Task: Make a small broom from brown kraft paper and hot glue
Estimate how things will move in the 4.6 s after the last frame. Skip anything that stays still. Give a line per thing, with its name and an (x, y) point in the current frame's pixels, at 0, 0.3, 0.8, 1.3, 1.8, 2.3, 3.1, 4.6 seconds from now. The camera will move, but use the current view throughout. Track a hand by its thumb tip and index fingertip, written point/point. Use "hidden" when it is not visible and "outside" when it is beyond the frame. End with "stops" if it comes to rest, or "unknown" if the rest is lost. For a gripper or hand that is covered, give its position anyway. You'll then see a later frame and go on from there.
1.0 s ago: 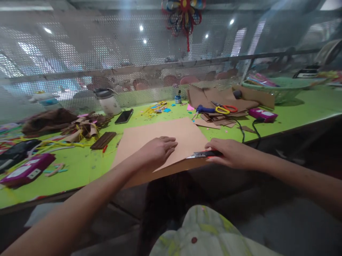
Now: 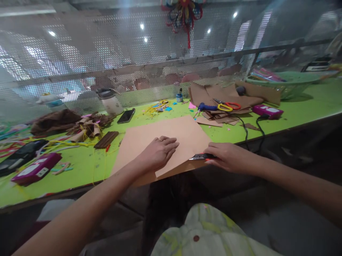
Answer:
red and black utility knife: (206, 156) (205, 159) (199, 163) (191, 168) (181, 178) (193, 124) (190, 121) (190, 121)
small folded kraft paper pieces: (178, 156) (178, 156) (178, 155) (177, 156) (178, 156) (174, 155) (171, 156) (151, 121)
left hand: (175, 150)/(180, 145) (176, 151)/(180, 145) (176, 151)/(181, 145) (176, 151)/(181, 146) (176, 151)/(181, 146) (173, 149)/(175, 138) (170, 146)/(161, 146) (143, 120)/(145, 120)
right hand: (208, 160)/(203, 157) (211, 164)/(204, 160) (204, 167)/(201, 164) (196, 172)/(193, 169) (188, 183)/(190, 180) (195, 128)/(197, 128) (172, 142)/(168, 133) unknown

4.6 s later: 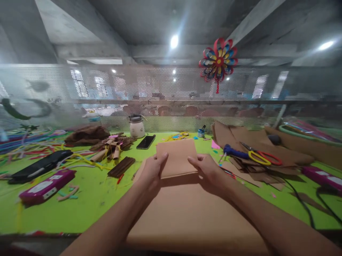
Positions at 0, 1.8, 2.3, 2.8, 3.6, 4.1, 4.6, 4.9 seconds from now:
small folded kraft paper pieces: (177, 158) (185, 160) (183, 158) (180, 157) (176, 155) (178, 162) (203, 139) (215, 143)
left hand: (170, 155)/(170, 154) (174, 161)/(176, 159) (171, 156)/(174, 156) (172, 156)/(175, 153) (170, 157)/(173, 155) unknown

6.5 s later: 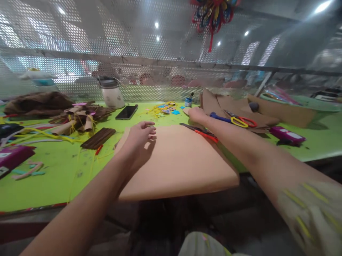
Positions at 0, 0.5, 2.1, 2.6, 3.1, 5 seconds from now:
small folded kraft paper pieces: (187, 111) (195, 114) stops
large kraft paper sheet: (176, 160) (176, 160) (167, 162) (163, 156) (162, 159) (164, 152)
left hand: (156, 129)/(155, 126) (166, 143)/(165, 148) unknown
right hand: (188, 121)/(189, 117) (200, 135)/(195, 132) (225, 149)/(217, 136) (219, 143)/(209, 149) (204, 139)/(211, 148) (209, 111)/(210, 118)

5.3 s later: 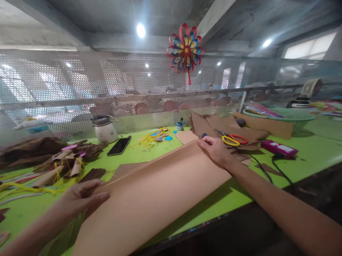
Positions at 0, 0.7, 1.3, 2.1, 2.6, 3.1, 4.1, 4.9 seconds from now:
large kraft paper sheet: (159, 193) (164, 196) (165, 199) (177, 192) (183, 198) (179, 205) (184, 198) (180, 198)
left hand: (112, 192)/(110, 193) (110, 190)/(101, 198) (116, 201)/(101, 217) unknown
right hand: (197, 141)/(201, 148) (201, 144)/(204, 152) (198, 162)/(209, 170) (199, 164)/(205, 169) (200, 165)/(206, 169) (191, 208)/(185, 195) outside/(182, 233) (242, 242)/(234, 206)

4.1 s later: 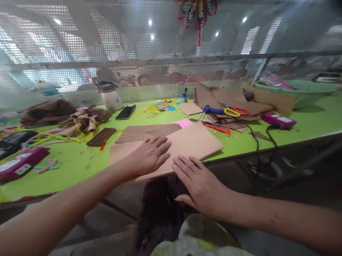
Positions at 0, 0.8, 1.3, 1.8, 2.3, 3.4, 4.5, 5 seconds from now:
large kraft paper sheet: (176, 148) (174, 149) (170, 155) (154, 155) (154, 149) (156, 150) (168, 150) (163, 149)
left hand: (169, 155)/(172, 144) (168, 154)/(172, 144) (167, 156)/(170, 149) (199, 174)/(188, 156) (182, 152)/(183, 149) (174, 204)/(169, 168) (164, 152)/(159, 146) (152, 152)/(147, 139)
right hand: (177, 197)/(172, 167) (216, 175)/(216, 155) (176, 149)/(175, 139) (184, 147)/(177, 139) (182, 141)/(181, 133) (180, 141)/(179, 134) (180, 142)/(178, 134) (180, 140)/(180, 133)

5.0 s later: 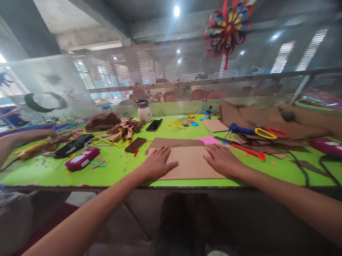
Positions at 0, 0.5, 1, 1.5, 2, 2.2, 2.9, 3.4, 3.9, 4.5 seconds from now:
red and black utility knife: (244, 148) (244, 148) (236, 142) (238, 143) (240, 135) (250, 134) (259, 151) (287, 176) (291, 191) (301, 198)
large kraft paper sheet: (188, 162) (191, 160) (192, 160) (192, 163) (194, 163) (194, 162) (195, 162) (194, 165) (195, 169) (194, 171)
left hand: (180, 163)/(174, 150) (174, 161)/(168, 153) (172, 153)/(169, 150) (202, 145)/(198, 145) (201, 140)/(197, 144) (201, 140)/(200, 142) (203, 139)/(199, 145) (205, 143)/(201, 145) (216, 151)/(215, 152) (225, 165)/(222, 154)
right hand: (206, 155)/(206, 148) (221, 153)/(223, 150) (235, 148)/(231, 138) (240, 140)/(237, 141) (242, 139)/(242, 138) (254, 139)/(251, 134) (261, 154)/(253, 148) (290, 183)/(277, 174) (300, 200)/(278, 185) (309, 208)/(285, 190)

